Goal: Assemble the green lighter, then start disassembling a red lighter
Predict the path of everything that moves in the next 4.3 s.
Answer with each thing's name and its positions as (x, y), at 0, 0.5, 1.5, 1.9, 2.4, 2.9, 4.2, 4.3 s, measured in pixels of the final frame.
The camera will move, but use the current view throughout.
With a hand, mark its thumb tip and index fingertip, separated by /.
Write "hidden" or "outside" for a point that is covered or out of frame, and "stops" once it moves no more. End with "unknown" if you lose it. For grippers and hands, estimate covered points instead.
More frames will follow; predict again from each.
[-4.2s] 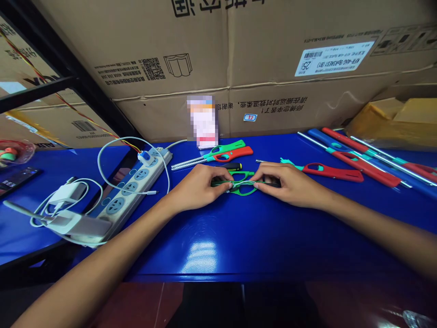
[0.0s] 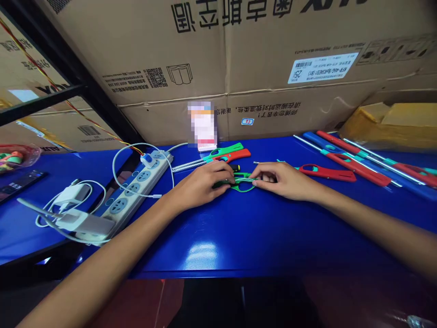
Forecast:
left hand: (229, 186)/(235, 187) (232, 187)/(240, 187) (232, 185)/(238, 183) (234, 186)/(239, 183) (236, 190)/(235, 190) (238, 188)/(239, 190) (234, 192)/(236, 186) (235, 193)/(235, 188)

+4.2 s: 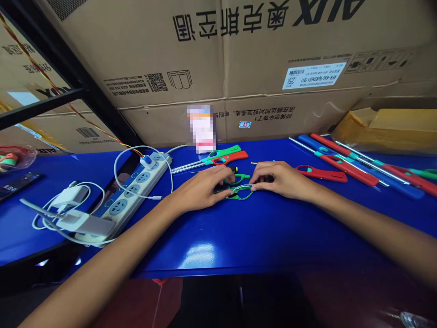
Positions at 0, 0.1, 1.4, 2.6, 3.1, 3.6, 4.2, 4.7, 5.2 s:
left hand: (232, 193)/(234, 187) (233, 194)/(233, 189) (226, 200)/(230, 194) (226, 198)/(230, 193) (226, 198)/(230, 196) (224, 194)/(228, 191) (222, 194)/(227, 194) (222, 193)/(228, 194) (226, 197)/(231, 198)
right hand: (249, 189)/(252, 188) (249, 189)/(251, 188) (258, 184)/(251, 185) (258, 190)/(254, 185) (257, 191)/(252, 185) (256, 189)/(253, 186) (247, 203)/(236, 195) (247, 198)/(233, 196) (247, 199)/(233, 196)

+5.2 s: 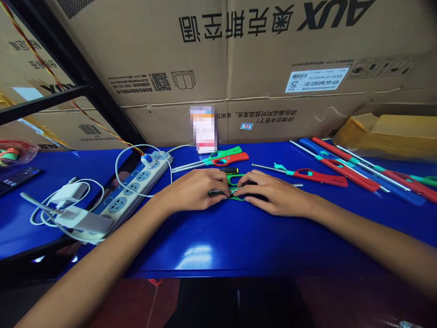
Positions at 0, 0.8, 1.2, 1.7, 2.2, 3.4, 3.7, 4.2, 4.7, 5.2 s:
left hand: (226, 197)/(231, 199) (227, 195)/(232, 198) (228, 193)/(233, 197) (228, 193)/(233, 196) (227, 196)/(232, 196) (228, 191)/(229, 191) (230, 192)/(232, 191) (231, 190)/(234, 190) (233, 191)/(235, 194) (233, 192)/(238, 195)
right hand: (247, 200)/(233, 197) (240, 198)/(238, 195) (241, 193)/(240, 195) (243, 192)/(242, 195) (240, 197)/(242, 195) (242, 190)/(241, 191) (242, 188)/(242, 191) (243, 192)/(241, 191) (245, 192)/(244, 192) (244, 193)/(246, 194)

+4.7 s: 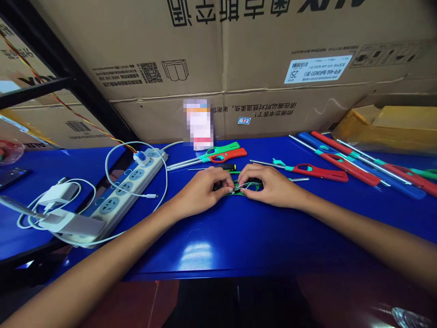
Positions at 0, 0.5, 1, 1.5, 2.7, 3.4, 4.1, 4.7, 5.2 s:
left hand: (230, 189)/(233, 191) (231, 190)/(236, 192) (229, 191)/(235, 193) (229, 191)/(235, 193) (229, 192)/(235, 194) (229, 191)/(235, 191) (227, 189)/(233, 189) (229, 190)/(242, 184) (227, 192)/(239, 186)
right hand: (243, 190)/(242, 190) (242, 191)/(244, 192) (240, 189)/(240, 192) (241, 186)/(240, 188) (249, 190)/(240, 189) (249, 187)/(244, 185) (258, 183)/(252, 186) (259, 182)/(249, 186) (256, 181)/(246, 183)

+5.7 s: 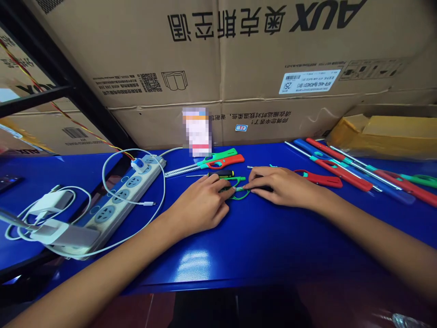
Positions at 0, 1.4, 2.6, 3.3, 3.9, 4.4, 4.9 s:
small teal trigger piece: hidden (273, 167) (243, 192) (239, 193) stops
right hand: (253, 190)/(243, 191) (276, 164)/(272, 164) (246, 191)/(243, 192) (241, 191)/(240, 192) (242, 190)/(243, 190) (244, 191)/(245, 194) (243, 191)/(238, 190)

